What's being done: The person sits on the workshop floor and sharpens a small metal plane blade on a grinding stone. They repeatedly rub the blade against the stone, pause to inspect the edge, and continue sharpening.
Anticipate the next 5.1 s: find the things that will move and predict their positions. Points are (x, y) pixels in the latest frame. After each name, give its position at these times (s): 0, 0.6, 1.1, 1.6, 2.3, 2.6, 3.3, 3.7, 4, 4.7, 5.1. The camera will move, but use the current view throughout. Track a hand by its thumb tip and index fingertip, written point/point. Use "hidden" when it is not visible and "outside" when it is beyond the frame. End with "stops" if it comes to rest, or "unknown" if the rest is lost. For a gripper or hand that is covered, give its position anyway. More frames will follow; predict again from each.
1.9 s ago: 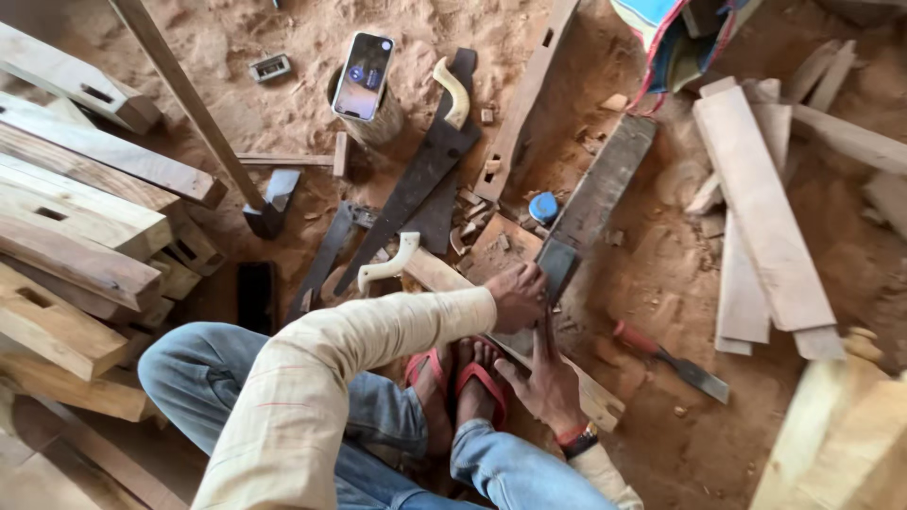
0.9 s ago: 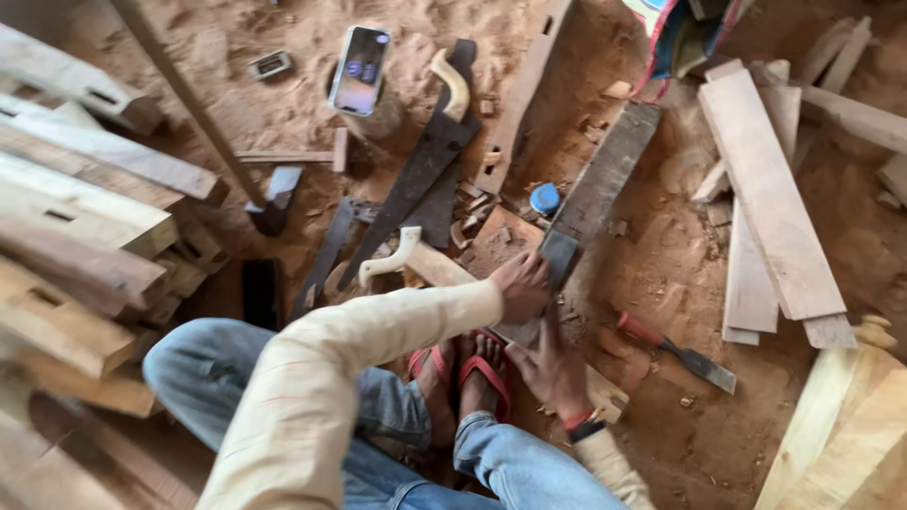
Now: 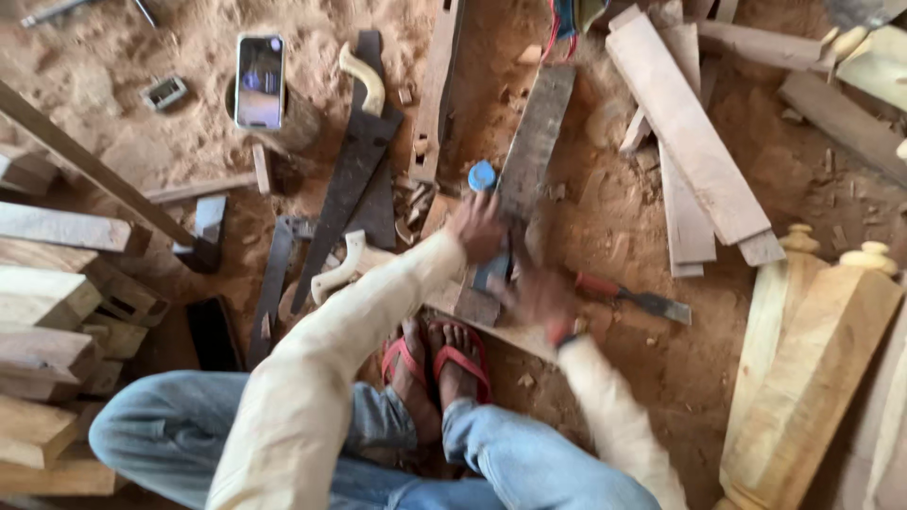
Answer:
metal plane blade in sharpening holder: (509, 227) (503, 249) (506, 245) (504, 254) (502, 262) (500, 256) (500, 266) (491, 284) (515, 218) (491, 271) (506, 233)
left hand: (500, 242)/(499, 225) (492, 262)/(493, 250) (502, 272)/(508, 239) (502, 273)/(507, 250) (494, 284)/(503, 261) (495, 276)/(507, 252) (487, 291)/(500, 268) (483, 297)/(496, 273) (498, 235)/(512, 212) (478, 289)/(494, 265) (497, 252)/(506, 225)
right hand: (486, 283)/(517, 224) (480, 311)/(513, 252) (480, 311)/(517, 248) (482, 328)/(510, 267) (469, 338)/(510, 266) (472, 330)/(508, 265) (465, 333)/(504, 271) (461, 350)/(498, 291) (489, 281)/(520, 227) (459, 337)/(498, 276) (475, 288)/(509, 236)

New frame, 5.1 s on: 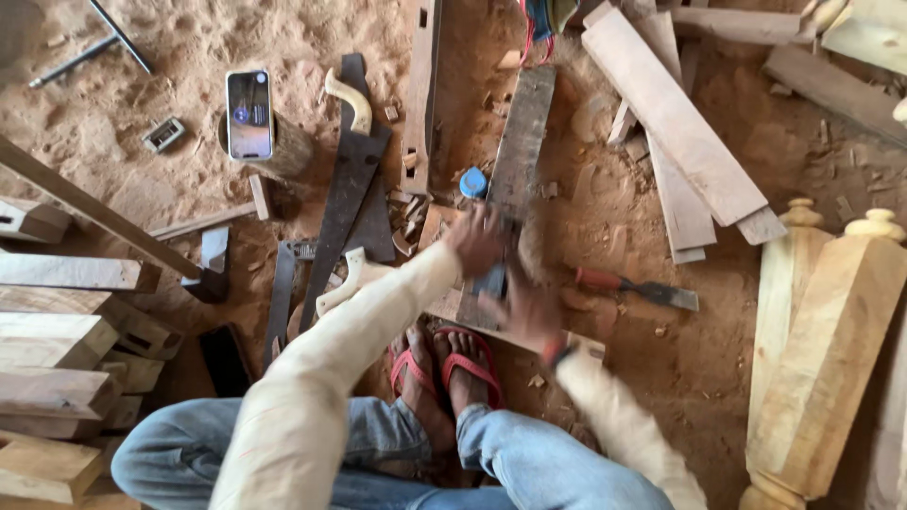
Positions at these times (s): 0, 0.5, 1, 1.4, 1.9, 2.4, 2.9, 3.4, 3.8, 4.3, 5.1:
metal plane blade in sharpening holder: (506, 238) (506, 232) (507, 231) (506, 225) (508, 223) (510, 223) (508, 232) (502, 233) (494, 273) (494, 276) (503, 240)
left hand: (500, 258)/(506, 230) (498, 247)/(509, 221) (488, 250)/(513, 232) (500, 247)/(503, 224) (504, 247)/(506, 220) (495, 241)/(506, 220) (495, 252)/(505, 233) (489, 251)/(501, 226) (484, 297)/(500, 270) (484, 288)/(491, 266) (494, 255)/(500, 235)
right hand: (480, 296)/(509, 241) (485, 298)/(511, 240) (482, 304)/(509, 238) (482, 295)/(511, 232) (485, 291)/(512, 228) (487, 286)/(515, 227) (485, 299)/(514, 242) (481, 303)/(505, 240) (470, 347)/(500, 281) (470, 350)/(500, 288) (477, 305)/(509, 240)

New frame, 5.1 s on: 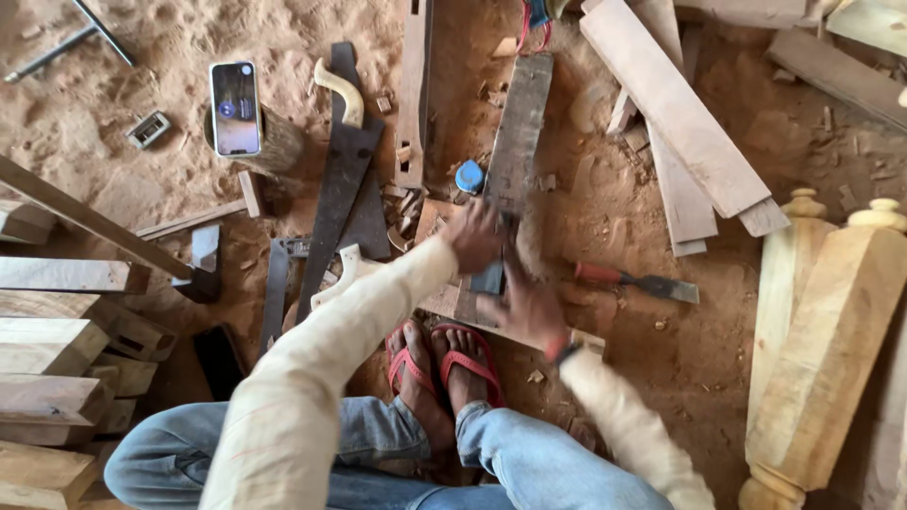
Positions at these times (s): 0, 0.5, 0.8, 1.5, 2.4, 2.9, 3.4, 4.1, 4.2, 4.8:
metal plane blade in sharpening holder: (503, 235) (503, 234) (500, 249) (506, 224) (501, 225) (496, 223) (498, 229) (492, 255) (488, 290) (489, 273)
left hand: (494, 251)/(500, 230) (495, 251)/(501, 229) (489, 271)/(496, 250) (499, 240)/(501, 219) (492, 250)/(496, 229) (493, 251)/(493, 225) (492, 249)/(494, 229) (487, 274)/(493, 250) (479, 304)/(488, 281) (484, 298)/(490, 270)
right hand: (478, 303)/(509, 236) (482, 304)/(508, 241) (472, 324)/(502, 257) (483, 292)/(509, 226) (478, 297)/(507, 230) (476, 295)/(503, 226) (478, 298)/(504, 232) (469, 320)/(499, 249) (465, 360)/(498, 293) (469, 349)/(500, 280)

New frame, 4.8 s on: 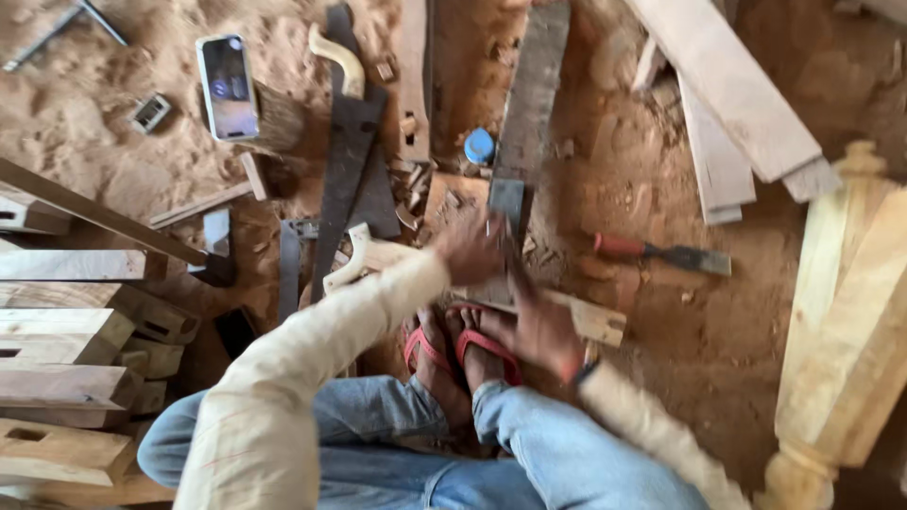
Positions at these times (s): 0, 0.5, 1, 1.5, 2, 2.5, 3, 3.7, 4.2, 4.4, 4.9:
metal plane blade in sharpening holder: (505, 245) (506, 244) (505, 187) (527, 261) (536, 270) (547, 270) (555, 280) (560, 285) (562, 297) (560, 300) (530, 285)
left hand: (500, 271)/(506, 241) (496, 273)/(506, 243) (477, 177)/(511, 167) (485, 237)/(532, 239) (495, 242)/(541, 251) (512, 253)/(556, 255) (540, 274)/(562, 275) (561, 338)/(551, 292) (554, 347)/(548, 306) (552, 349)/(548, 306) (525, 333)/(533, 272)
right hand: (484, 325)/(515, 254) (479, 325)/(513, 251) (552, 240)/(597, 184) (544, 292)/(563, 255) (548, 297)/(575, 267) (562, 294)/(602, 243) (552, 292)/(574, 272) (588, 302)/(585, 236) (594, 296)/(585, 248) (581, 301)/(583, 243) (541, 292)/(563, 219)

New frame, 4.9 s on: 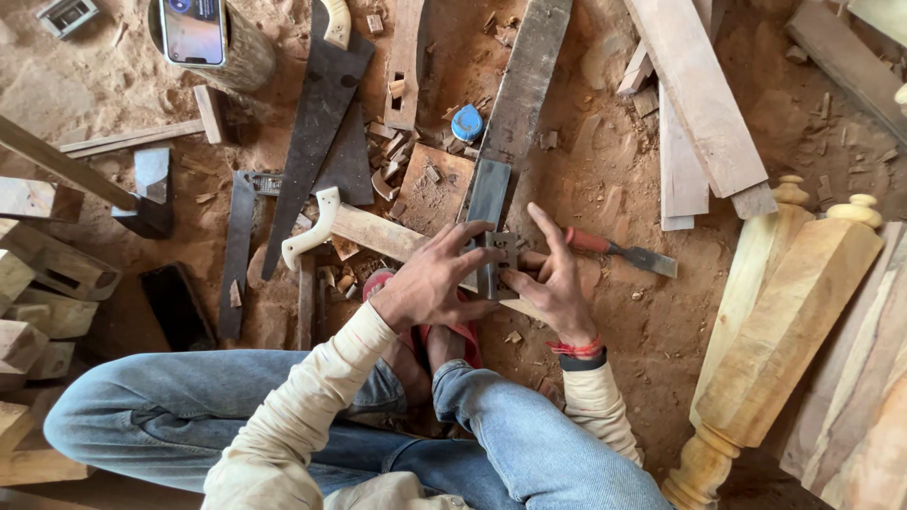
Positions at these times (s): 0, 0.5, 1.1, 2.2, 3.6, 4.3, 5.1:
metal plane blade in sharpening holder: (499, 264) (485, 201) (477, 237) (494, 204) (490, 224) (502, 176) (488, 231)
left hand: (489, 310)/(504, 250) (491, 230)/(489, 190) (477, 255)/(482, 217) (487, 222)/(488, 199) (481, 220)/(492, 215) (496, 176)/(514, 167) (486, 228)/(500, 223)
right hand: (509, 271)/(535, 202) (498, 250)/(518, 208) (455, 308)/(483, 234) (485, 252)/(493, 220) (509, 242)/(506, 218) (524, 200)/(519, 175) (518, 261)/(506, 233)

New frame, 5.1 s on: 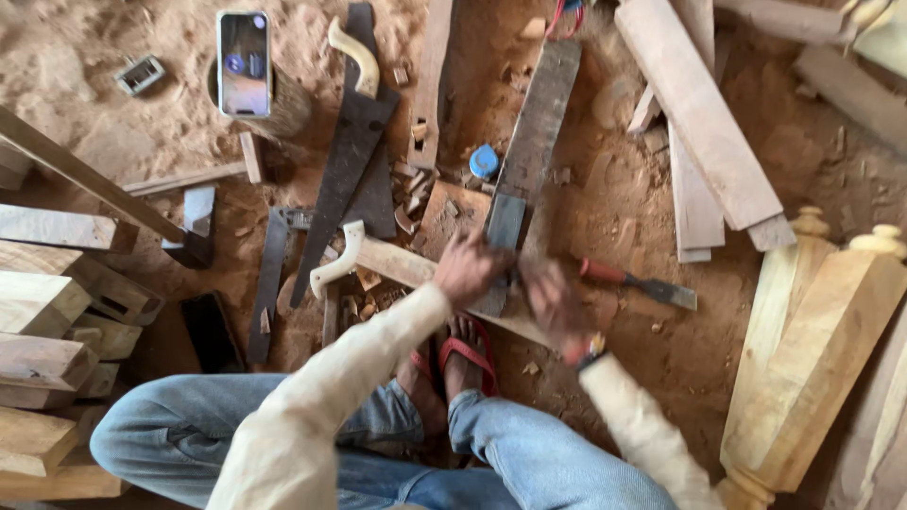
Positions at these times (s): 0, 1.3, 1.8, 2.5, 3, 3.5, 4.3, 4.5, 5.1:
metal plane blade in sharpening holder: (506, 264) (505, 216) (509, 215) (482, 266) (473, 273) (501, 208) (489, 245) (493, 208) (492, 253)
left hand: (504, 260)/(518, 256) (505, 226)/(502, 217) (509, 220)/(511, 215) (490, 272)/(487, 254) (483, 271)/(479, 261) (496, 215)/(488, 191) (491, 245)/(493, 231) (502, 216)/(505, 198) (498, 257)/(499, 239)
right hand: (536, 293)/(523, 265) (522, 235)/(510, 212) (529, 231)/(521, 213) (509, 271)/(493, 255) (496, 277)/(484, 263) (512, 224)/(522, 198) (508, 250)/(505, 229) (511, 222)/(513, 200) (510, 260)/(509, 238)

